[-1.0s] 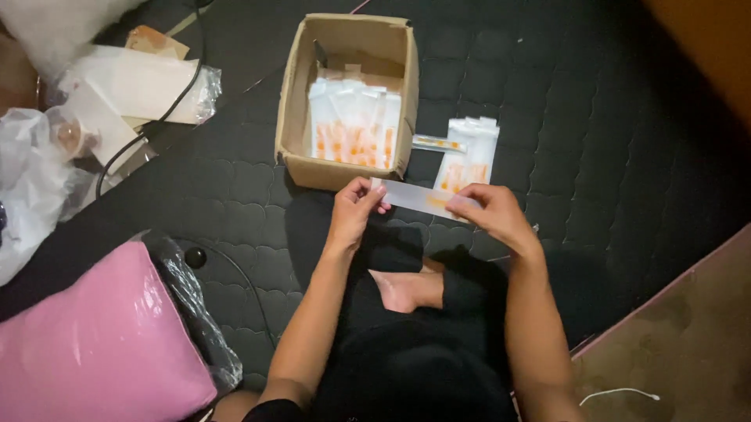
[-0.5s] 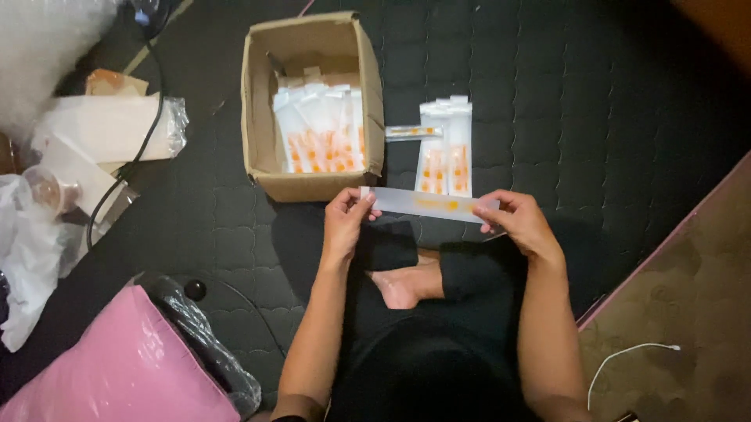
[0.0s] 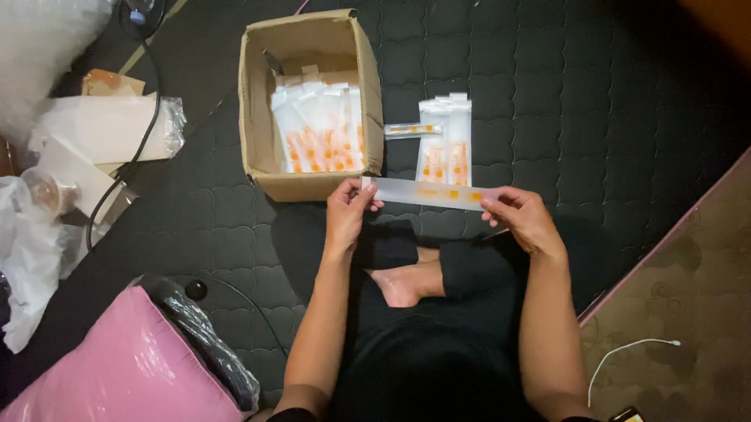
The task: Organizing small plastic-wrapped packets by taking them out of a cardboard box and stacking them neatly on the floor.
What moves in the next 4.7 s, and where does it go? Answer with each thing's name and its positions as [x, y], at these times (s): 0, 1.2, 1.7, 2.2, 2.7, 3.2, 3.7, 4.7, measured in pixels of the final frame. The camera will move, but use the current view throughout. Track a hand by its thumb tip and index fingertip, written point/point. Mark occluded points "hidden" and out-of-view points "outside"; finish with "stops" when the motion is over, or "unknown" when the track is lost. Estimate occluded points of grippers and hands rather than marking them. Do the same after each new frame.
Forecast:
left hand: [372, 187]/[373, 188] [392, 221]/[392, 214] [433, 173]/[431, 171] [413, 135]/[412, 139] [418, 140]/[416, 142] [419, 141]/[419, 144] [394, 174]/[393, 169] [386, 197]/[390, 197]
right hand: [483, 203]/[482, 192] [488, 178]/[487, 177] [433, 181]/[434, 181] [422, 236]/[423, 231] [428, 236]/[429, 233] [431, 237]/[430, 233] [474, 218]/[480, 211] [480, 193]/[484, 196]

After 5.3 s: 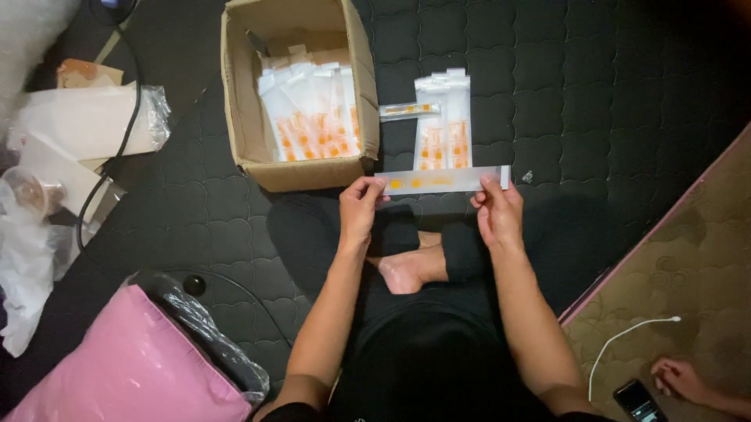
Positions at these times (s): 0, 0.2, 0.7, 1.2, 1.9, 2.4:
translucent plastic packet with orange print: [441, 181] [441, 181] [442, 182] [449, 200] [425, 183] [423, 174]
left hand: [382, 183]/[385, 185] [383, 184]/[386, 186] [382, 186]/[386, 188] [417, 200]/[418, 189] [420, 137]/[422, 139] [416, 124]/[420, 127]
right hand: [484, 177]/[489, 177] [485, 177]/[490, 178] [483, 179]/[488, 178] [445, 174]/[451, 169] [425, 203]/[427, 199] [427, 233]/[427, 226]

